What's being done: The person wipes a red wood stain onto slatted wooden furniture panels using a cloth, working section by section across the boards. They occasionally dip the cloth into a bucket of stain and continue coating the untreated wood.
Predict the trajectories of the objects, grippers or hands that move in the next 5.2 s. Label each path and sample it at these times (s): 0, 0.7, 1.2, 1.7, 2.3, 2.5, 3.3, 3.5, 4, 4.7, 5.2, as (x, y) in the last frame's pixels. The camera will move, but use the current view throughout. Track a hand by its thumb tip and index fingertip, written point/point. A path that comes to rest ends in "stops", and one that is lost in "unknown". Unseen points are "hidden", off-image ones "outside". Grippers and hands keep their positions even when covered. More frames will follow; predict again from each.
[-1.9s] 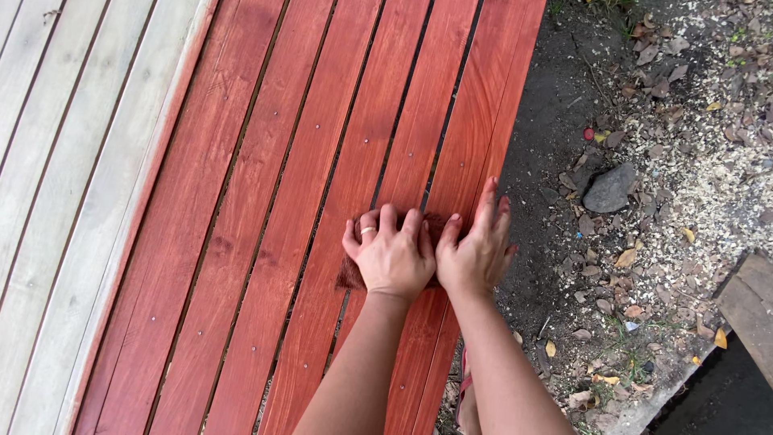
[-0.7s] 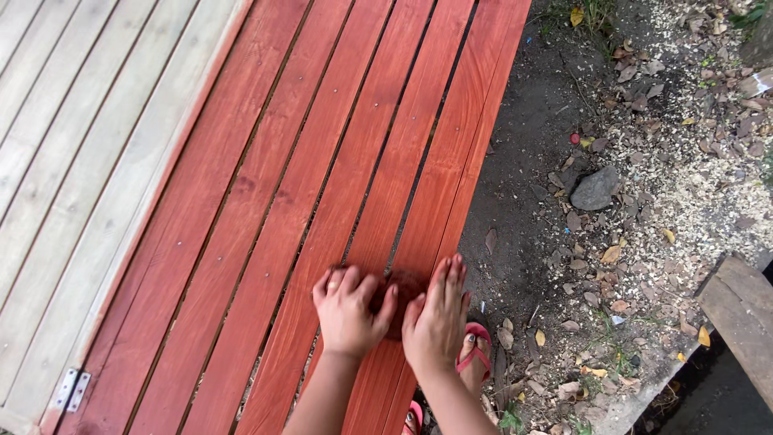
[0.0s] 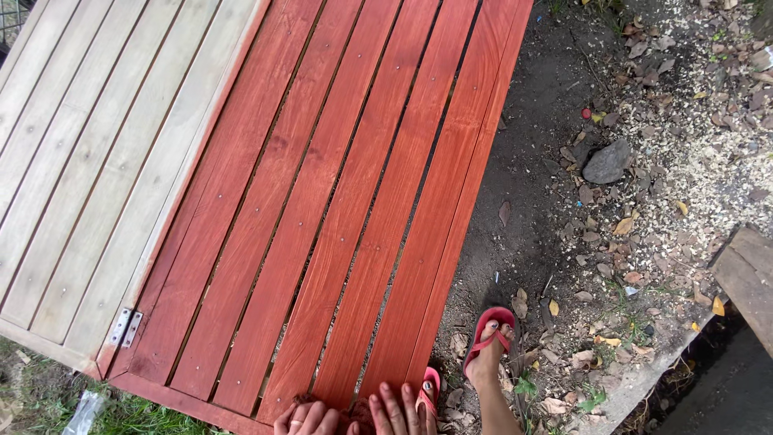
red-brown stained cloth: (348, 423) (374, 329) (373, 313) (413, 203) (450, 85) (455, 59) outside outside outside outside outside
left hand: (378, 415)/(369, 401) (369, 332)/(360, 314) (371, 288)/(368, 280) (414, 177)/(411, 172) (452, 53)/(449, 50) (458, 27)/(456, 28) outside outside outside outside outside
right hand: (501, 296)/(499, 309) (410, 340)/(427, 308) (380, 330)/(383, 293) (428, 220)/(424, 179) (463, 99)/(460, 55) (469, 71)/(469, 29) outside outside outside outside outside

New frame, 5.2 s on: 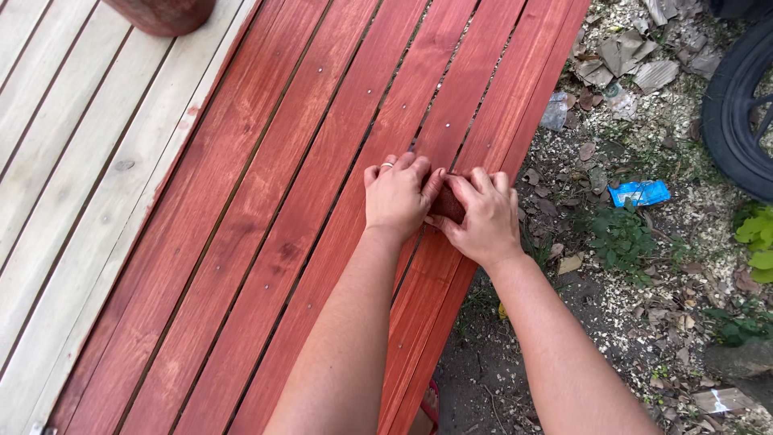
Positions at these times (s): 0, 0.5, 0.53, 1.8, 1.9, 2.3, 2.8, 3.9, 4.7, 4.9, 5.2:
red-brown stained cloth: (432, 202) (371, 373) (366, 380) (455, 187) (460, 177) (487, 116) (529, 3) outside (266, 370) outside outside
left hand: (440, 174)/(425, 177) (360, 364)/(352, 354) (354, 379)/(346, 366) (458, 171)/(453, 156) (463, 160)/(458, 146) (485, 95)/(478, 81) outside (364, 137)/(325, 111) (184, 432)/outside outside outside
right hand: (431, 223)/(447, 185) (357, 408)/(366, 361) (348, 421)/(360, 375) (443, 207)/(463, 169) (449, 197)/(468, 157) (478, 136)/(491, 93) (529, 33)/outside (409, 8)/outside (240, 396)/(234, 349) outside outside

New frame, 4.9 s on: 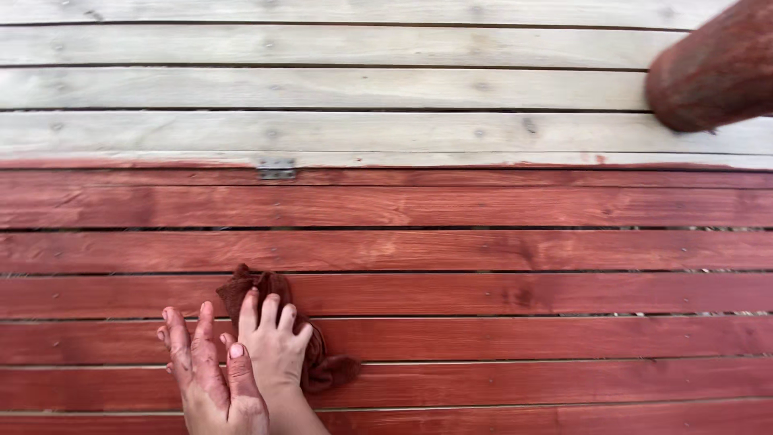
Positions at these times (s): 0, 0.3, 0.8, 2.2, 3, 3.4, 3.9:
red-brown stained cloth: (280, 324) (275, 301) (538, 282) (766, 285) (447, 263) (304, 262) (207, 248)
left hand: (238, 345)/(209, 309) (243, 349)/(207, 317) (461, 326)/(431, 291) (661, 323)/(631, 276) (365, 316)/(332, 288) (182, 351)/(151, 330) (55, 382)/(30, 361)
right hand: (241, 323)/(264, 282) (261, 319)/(267, 277) (532, 299)/(553, 271) (743, 284)/outside (426, 288)/(466, 260) (282, 294)/(321, 258) (186, 276)/(220, 241)

